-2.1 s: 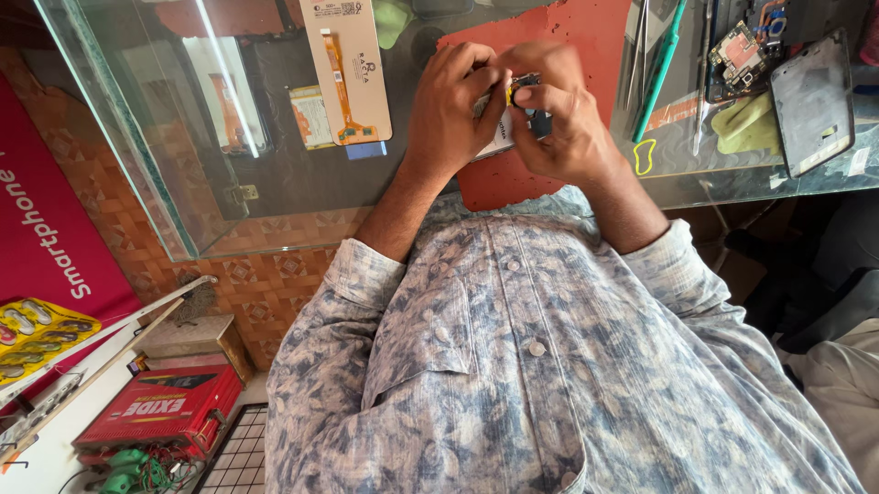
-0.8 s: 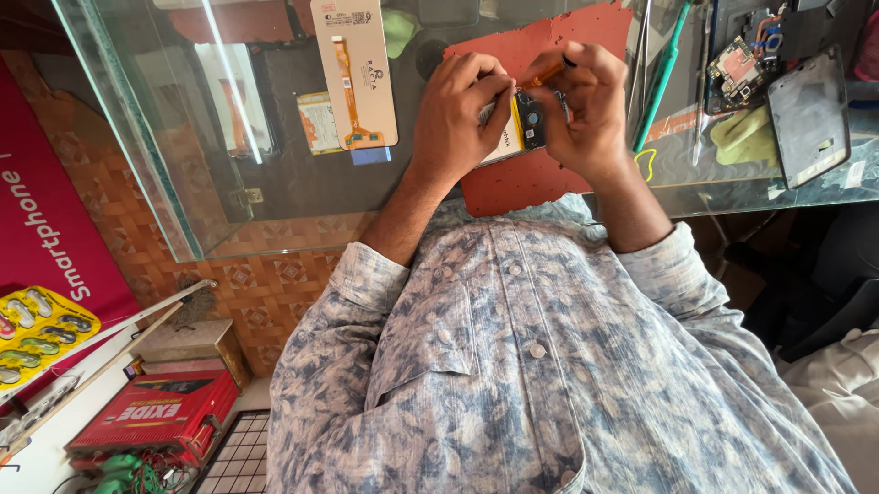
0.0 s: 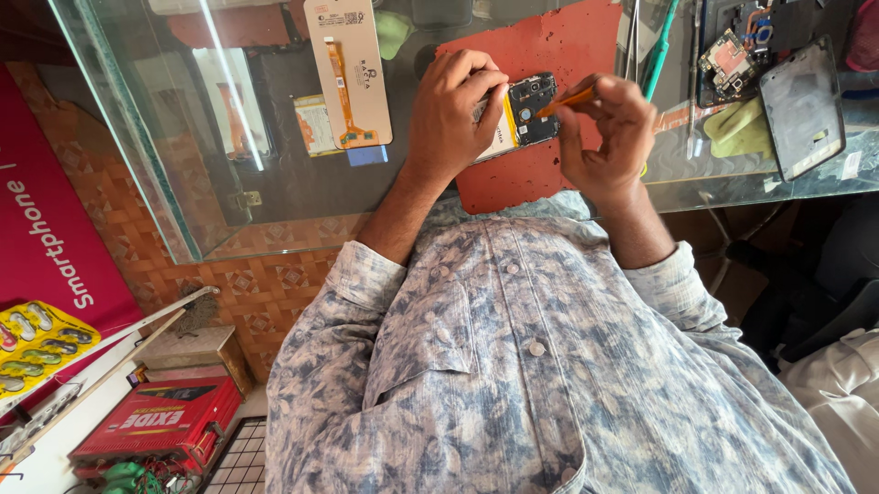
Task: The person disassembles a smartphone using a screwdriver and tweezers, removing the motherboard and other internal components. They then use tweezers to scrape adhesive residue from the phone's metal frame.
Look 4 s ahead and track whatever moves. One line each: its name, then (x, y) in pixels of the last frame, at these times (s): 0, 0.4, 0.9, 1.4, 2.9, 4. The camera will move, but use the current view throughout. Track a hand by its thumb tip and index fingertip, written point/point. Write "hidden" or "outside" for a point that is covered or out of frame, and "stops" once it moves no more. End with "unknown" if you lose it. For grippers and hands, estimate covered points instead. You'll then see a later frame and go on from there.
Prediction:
orange screwdriver: (571, 100) (568, 129) (549, 132) (533, 136) (625, 81) (591, 69)
right hand: (564, 107)/(605, 81) (557, 138)/(594, 114) (544, 136)/(563, 121) (520, 126)/(548, 113) (599, 93)/(672, 69) (571, 77)/(618, 61)

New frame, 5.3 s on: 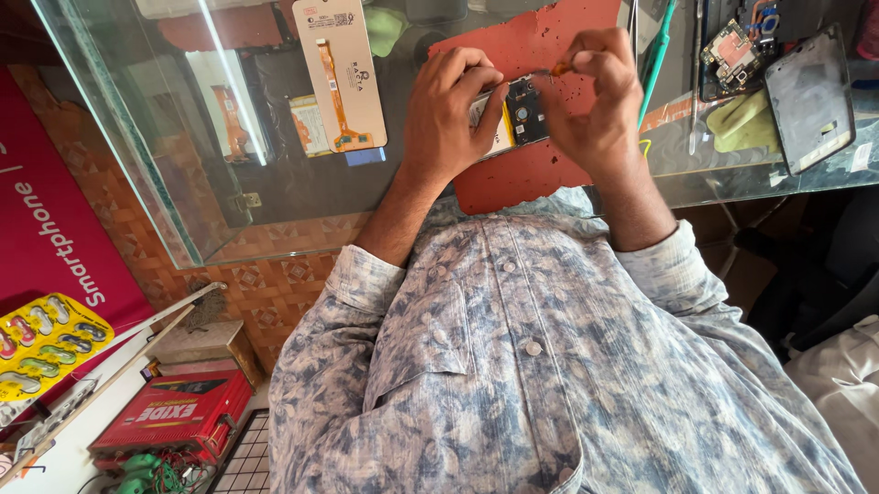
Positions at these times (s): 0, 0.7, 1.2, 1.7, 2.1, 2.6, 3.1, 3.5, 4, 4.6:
orange screwdriver: (562, 69) (570, 63) (624, 65) (603, 85) (601, 118) (593, 128) (583, 130) (574, 132) (580, 126) (586, 118)
left hand: (502, 86)/(493, 84) (537, 154)/(516, 79) (530, 153)/(508, 81) (526, 141)/(507, 81) (527, 143)/(508, 86) (526, 143)/(507, 85) (530, 143)/(510, 82) (531, 141)/(511, 79) (531, 137)/(513, 80) (529, 144)/(512, 77)
right hand: (539, 72)/(578, 49) (572, 68)/(604, 42) (605, 76)/(675, 47) (583, 96)/(642, 79) (578, 128)/(636, 113) (577, 132)/(627, 124) (573, 138)/(581, 142) (572, 146)/(588, 139) (582, 134)/(599, 114) (568, 127)/(611, 94)

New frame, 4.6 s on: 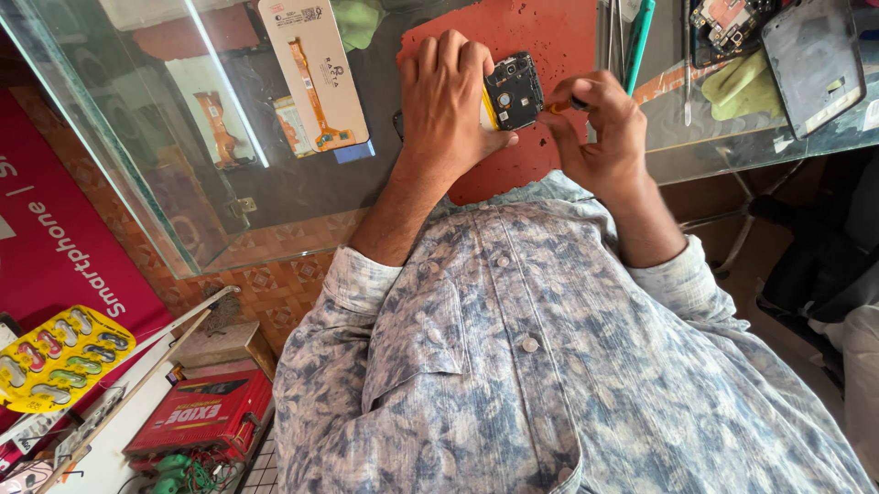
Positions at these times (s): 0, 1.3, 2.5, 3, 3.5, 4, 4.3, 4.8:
opened smartphone with battery: (489, 104) (479, 107) (471, 116) (471, 116) (478, 115) (479, 116) (482, 117) (486, 116)
orange screwdriver: (560, 106) (552, 93) (600, 74) (599, 57) (595, 65) stops
black motherboard cover: (515, 91) (508, 90) (493, 74) (418, 30) stops
left hand: (511, 134)/(485, 69) (508, 128)/(477, 70) (493, 108)/(455, 53) (438, 71)/(374, 23) (509, 161)/(462, 78) (505, 142)/(464, 85) (504, 140)/(471, 86) (513, 130)/(471, 89)
right hand: (546, 114)/(583, 79) (541, 104)/(607, 70) (590, 79)/(662, 40) (616, 70)/(620, 30) (554, 106)/(570, 72) (510, 133)/(518, 80) (517, 125)/(528, 85) (549, 96)/(556, 85)

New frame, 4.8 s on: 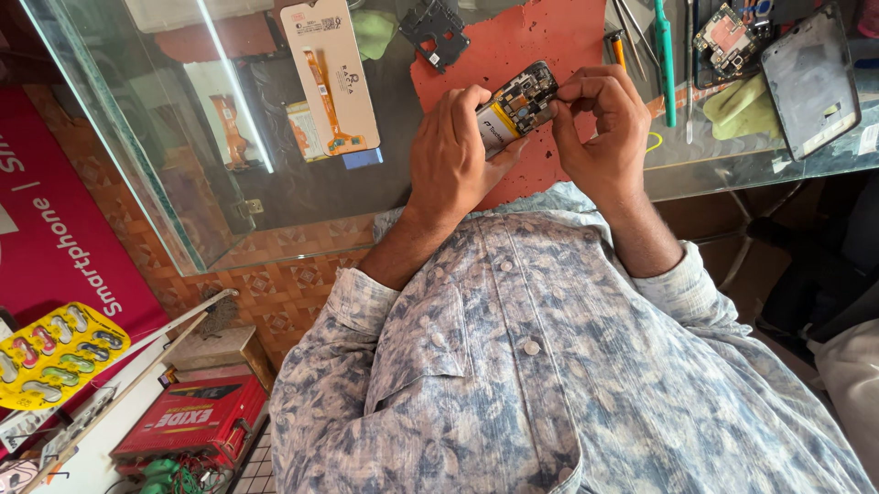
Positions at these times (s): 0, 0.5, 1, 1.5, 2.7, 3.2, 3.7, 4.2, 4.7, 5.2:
opened smartphone with battery: (497, 119) (502, 119) (504, 117) (506, 130) (494, 139) (497, 147) (502, 158) (508, 161) (513, 171) (526, 178)
metal tweezers: (633, 36) (633, 36) (633, 36) (633, 36) (632, 30) (610, 26) (731, 48) (666, 110) (637, 139) (589, 148)
left hand: (522, 134)/(484, 92) (528, 131)/(488, 92) (529, 130)/(488, 88) (512, 136)/(497, 106) (479, 124)/(475, 88) (487, 135)/(475, 88) (484, 140)/(479, 92) (494, 151)/(481, 98) (483, 153)/(496, 104) (505, 164)/(525, 107)
right hand: (559, 103)/(567, 92) (552, 98)/(561, 87) (555, 107)/(558, 100) (531, 128)/(529, 101) (639, 46)/(645, 18) (612, 51)/(639, 38) (690, 63)/(715, 29) (618, 112)/(613, 89) (604, 144)/(615, 118) (560, 143)/(585, 128)

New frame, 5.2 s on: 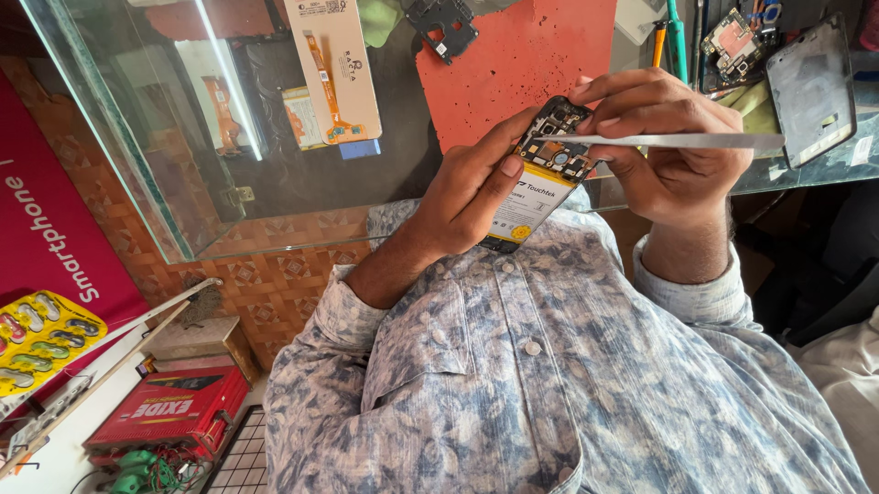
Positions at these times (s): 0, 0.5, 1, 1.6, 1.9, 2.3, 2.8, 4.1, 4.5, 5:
opened smartphone with battery: (540, 174) (542, 176) (540, 175) (541, 153) (538, 171) (527, 159) stops
metal tweezers: (662, 140) (656, 139) (659, 136) (580, 198) (721, 192) (585, 167) (592, 139) (597, 161) (572, 149) (555, 162)
left hand: (520, 159)/(542, 102) (523, 159)/(542, 106) (515, 159)/(540, 109) (498, 141)/(513, 96) (501, 147)/(523, 106) (519, 147)/(506, 103) (525, 149)/(516, 108) (518, 142)/(514, 104) (523, 147)/(519, 105) (510, 146)/(522, 104)
right hand: (580, 140)/(607, 126) (576, 131)/(601, 124) (584, 137)/(607, 123) (541, 170)/(577, 184) (673, 144)/(673, 148) (558, 162)/(571, 146) (556, 151)/(575, 148) (553, 151)/(566, 146) (554, 157)/(559, 145) (545, 165)/(546, 147)

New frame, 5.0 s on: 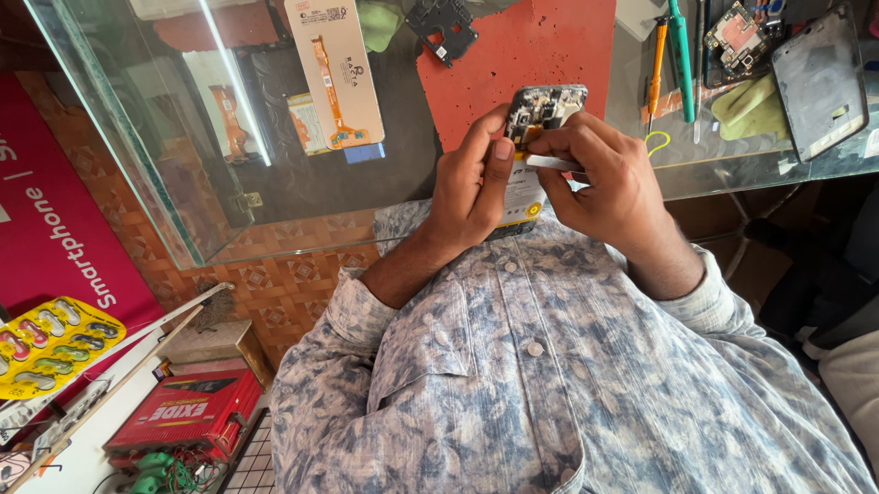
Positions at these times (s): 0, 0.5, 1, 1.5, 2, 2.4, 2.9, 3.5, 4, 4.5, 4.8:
opened smartphone with battery: (530, 159) (535, 163) (538, 161) (527, 160) (517, 137) (507, 133) (507, 135) (513, 134) (513, 134) (502, 132) (496, 125)
metal tweezers: (552, 162) (557, 155) (560, 154) (644, 122) (580, 65) (561, 63) (602, 67) (610, 51) (606, 53) (615, 53) (569, 40)
left hand: (506, 147)/(518, 105) (514, 148)/(524, 108) (517, 149)/(526, 111) (520, 134)/(510, 93) (517, 120)/(504, 82) (510, 110)/(503, 82) (507, 110)/(502, 87) (512, 111)/(508, 86) (511, 111)/(509, 87) (499, 105)/(493, 82) (487, 98)/(480, 65)
right hand: (543, 165)/(543, 147) (542, 163)/(553, 150) (542, 160)/(555, 148) (596, 119)/(597, 114) (569, 95)/(575, 100) (557, 90)/(560, 94) (564, 89)/(563, 89) (568, 88)/(581, 94) (563, 95)/(580, 98) (569, 72)/(574, 76) (589, 36)/(592, 23)

